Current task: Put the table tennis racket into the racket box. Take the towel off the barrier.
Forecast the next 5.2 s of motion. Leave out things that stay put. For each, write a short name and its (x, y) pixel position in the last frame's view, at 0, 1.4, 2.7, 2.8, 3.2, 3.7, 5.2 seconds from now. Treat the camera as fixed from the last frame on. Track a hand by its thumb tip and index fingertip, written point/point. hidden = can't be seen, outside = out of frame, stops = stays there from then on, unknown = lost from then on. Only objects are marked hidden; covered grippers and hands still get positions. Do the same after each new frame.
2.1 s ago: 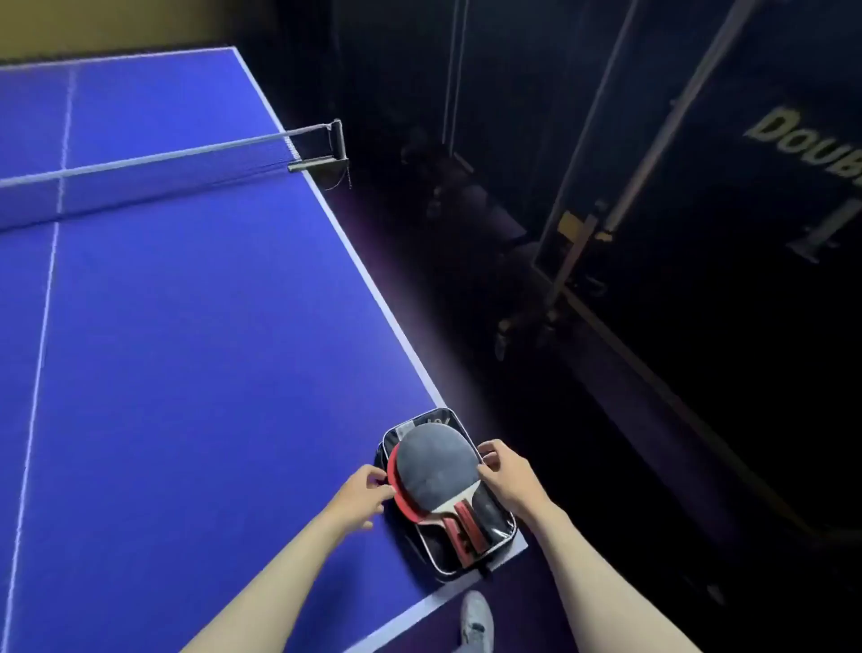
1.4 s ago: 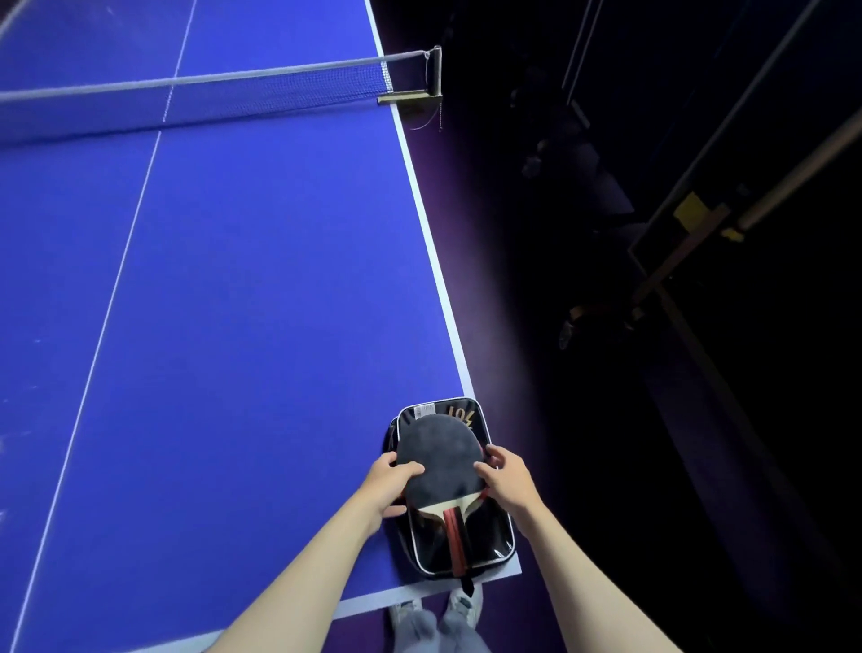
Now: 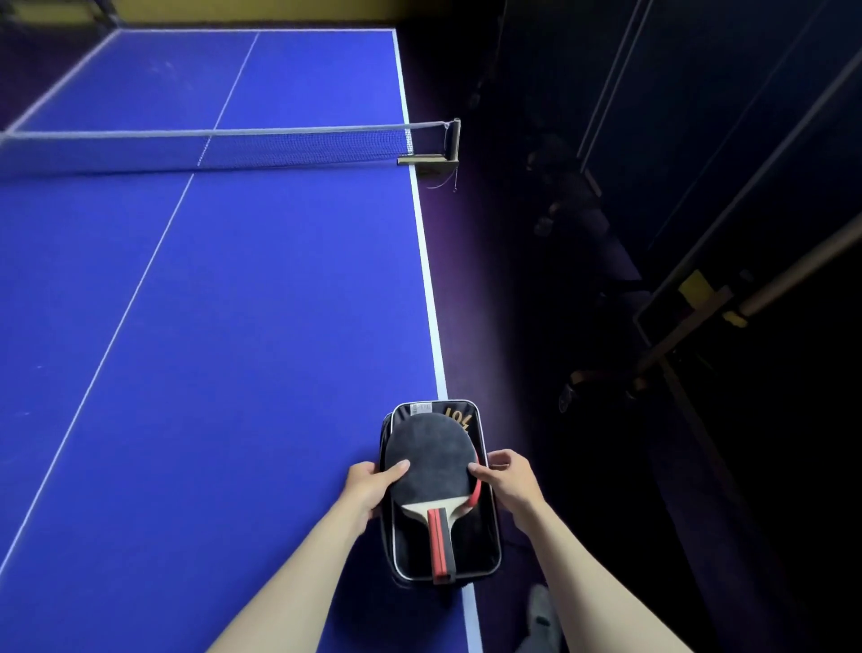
black racket case with white trim: (440, 493) (452, 238) (395, 196) (396, 196) (396, 187) (388, 190) (388, 190)
stacked pair of table tennis rackets: (434, 474) (446, 225) (386, 185) stops
left hand: (409, 466)/(398, 477) (432, 206)/(416, 218) (390, 177)/(366, 178) (392, 179)/(366, 179) (387, 180)/(363, 173) (414, 189)/(409, 188) (393, 536)/(386, 532)
right hand: (465, 471)/(482, 468) (475, 212)/(477, 227) (410, 184)/(413, 179) (412, 184)/(414, 179) (412, 171)/(414, 173) (454, 176)/(455, 179) (474, 486)/(463, 490)

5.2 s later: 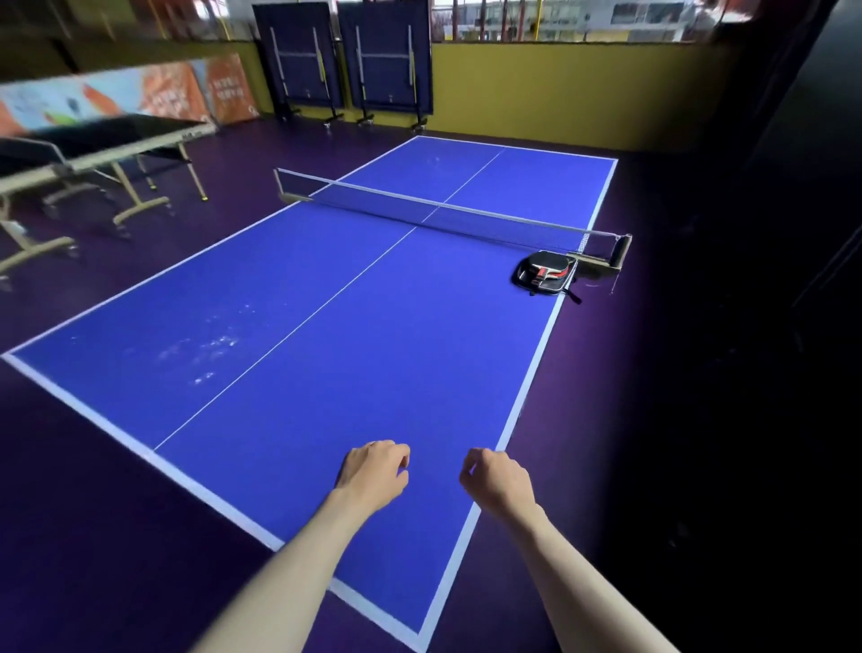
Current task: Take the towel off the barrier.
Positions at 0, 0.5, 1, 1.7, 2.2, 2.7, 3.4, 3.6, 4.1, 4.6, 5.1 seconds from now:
left hand: (405, 462)/(403, 460) (167, 473)/(171, 475) (100, 419)/(102, 421) (107, 332)/(109, 335) (111, 368)/(119, 372) outside unknown
right hand: (475, 471)/(468, 473) (244, 476)/(244, 480) (171, 415)/(173, 420) (163, 347)/(167, 351) (119, 410)/(127, 414) outside unknown

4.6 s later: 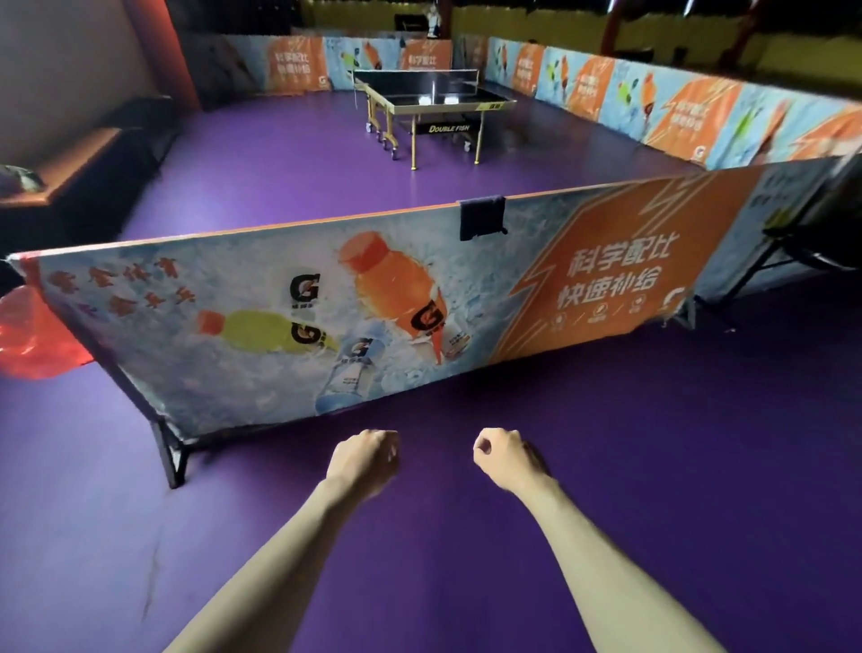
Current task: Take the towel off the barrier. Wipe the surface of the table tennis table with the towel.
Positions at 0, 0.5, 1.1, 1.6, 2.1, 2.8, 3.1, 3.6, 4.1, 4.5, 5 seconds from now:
dark gray towel: (481, 218) (481, 218) (481, 218) (481, 218) (482, 218) (519, 179) (565, 224) (702, 448) outside hidden hidden
left hand: (389, 455)/(389, 456) (422, 291)/(422, 297) (444, 216)/(447, 218) (476, 196)/(469, 194) (471, 199)/(466, 202) (504, 156)/(499, 158) (554, 193)/(550, 194) (713, 388)/(709, 383) outside unknown
right hand: (482, 454)/(478, 460) (479, 315)/(477, 319) (491, 234)/(490, 236) (504, 196)/(500, 191) (494, 201)/(495, 199) (540, 171)/(543, 169) (590, 213)/(595, 213) (759, 478)/(761, 487) outside unknown

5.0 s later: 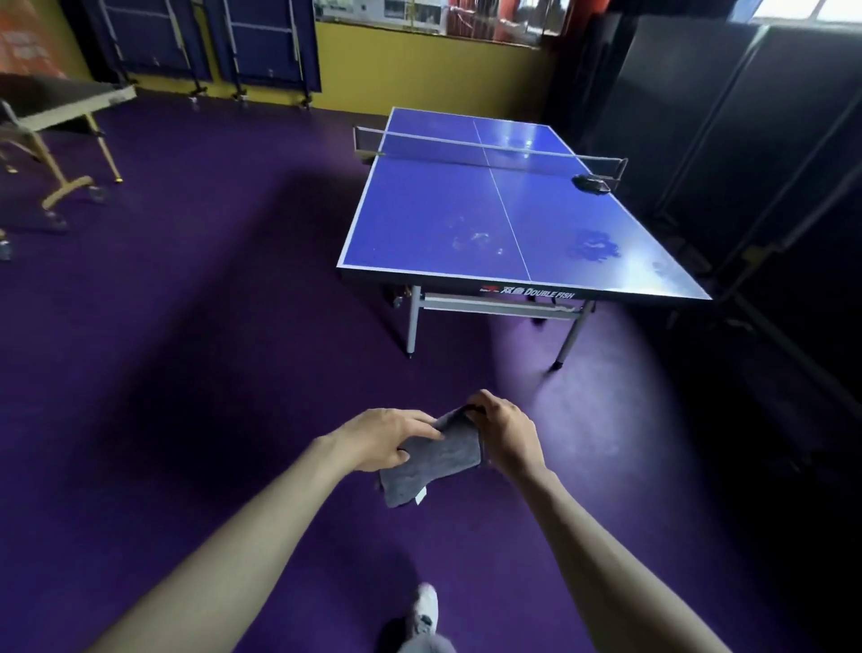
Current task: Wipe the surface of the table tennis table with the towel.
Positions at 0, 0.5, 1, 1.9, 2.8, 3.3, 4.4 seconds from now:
dark gray towel: (432, 455) (399, 313) (394, 245) (413, 203) (405, 207) (370, 246) (366, 271)
left hand: (405, 455)/(443, 433) (386, 297)/(412, 283) (385, 231)/(404, 221) (413, 176)/(417, 165) (394, 192)/(397, 181) (357, 238)/(360, 227) (334, 247)/(338, 247)
right hand: (473, 412)/(472, 413) (433, 287)/(433, 282) (410, 270)/(412, 276) (424, 203)/(437, 207) (417, 200)/(417, 192) (384, 236)/(378, 222) (352, 257)/(357, 246)

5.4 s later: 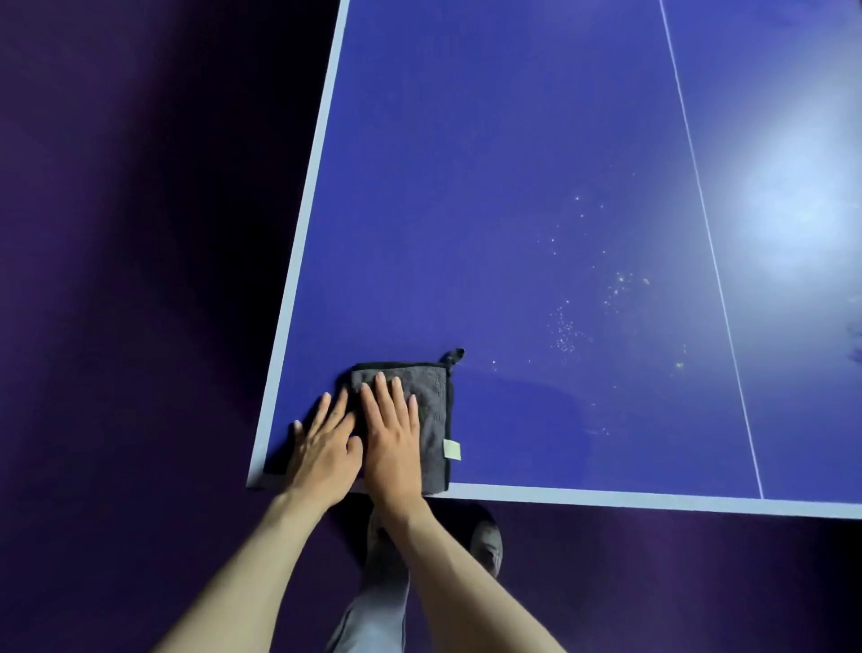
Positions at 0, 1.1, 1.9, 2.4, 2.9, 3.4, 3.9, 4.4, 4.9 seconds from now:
dark gray towel: (401, 424) (628, 457) (589, 419) (691, 381) (644, 352) (486, 340) (685, 311) (616, 282) (556, 253)
left hand: (351, 435)/(358, 403) (560, 455)/(562, 423) (545, 425)/(551, 419) (523, 420)/(534, 399) (481, 400)/(496, 403) (469, 365)/(480, 368) (512, 334)/(524, 318) (501, 289)/(492, 261) (493, 278)/(490, 252)
right hand: (372, 431)/(369, 386) (615, 463)/(596, 436) (575, 424)/(558, 399) (670, 380)/(667, 351) (627, 361)/(624, 322) (475, 347)/(464, 330) (665, 307)/(670, 288) (604, 290)/(596, 261) (546, 252)/(535, 232)

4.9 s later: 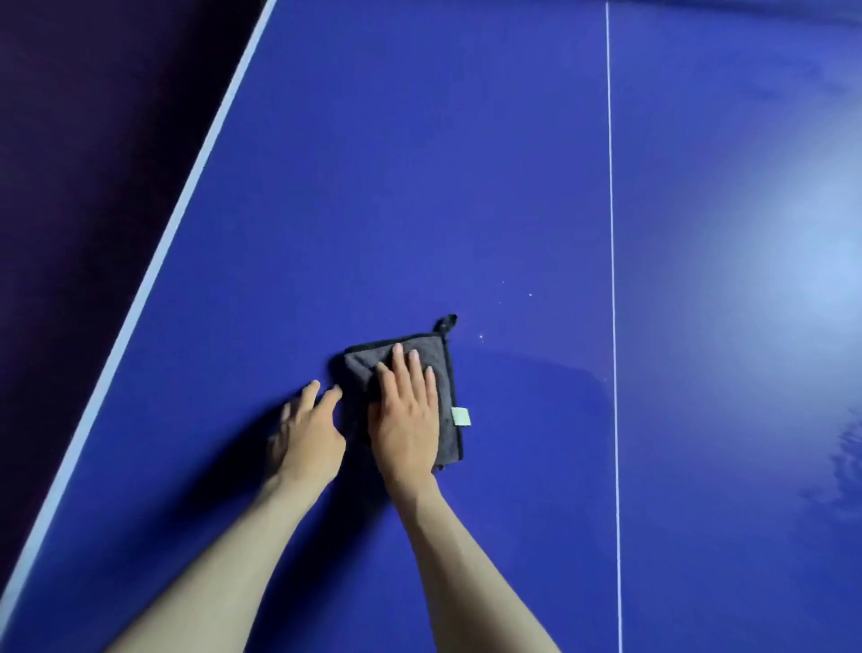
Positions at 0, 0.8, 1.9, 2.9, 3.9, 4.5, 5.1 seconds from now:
dark gray towel: (405, 397) (413, 321) (533, 275) (471, 345) (380, 548) (275, 499) (161, 456)
left hand: (317, 429)/(331, 387) (325, 402)/(353, 337) (315, 395)/(352, 329) (325, 393)/(347, 327) (116, 469)/(129, 419) (42, 416)/(71, 408) (13, 383)/(42, 373)
right hand: (390, 397)/(385, 367) (394, 321)/(392, 293) (510, 273)/(521, 246) (448, 342)/(462, 310) (359, 542)/(390, 494) (258, 478)/(277, 445) (155, 455)/(159, 423)

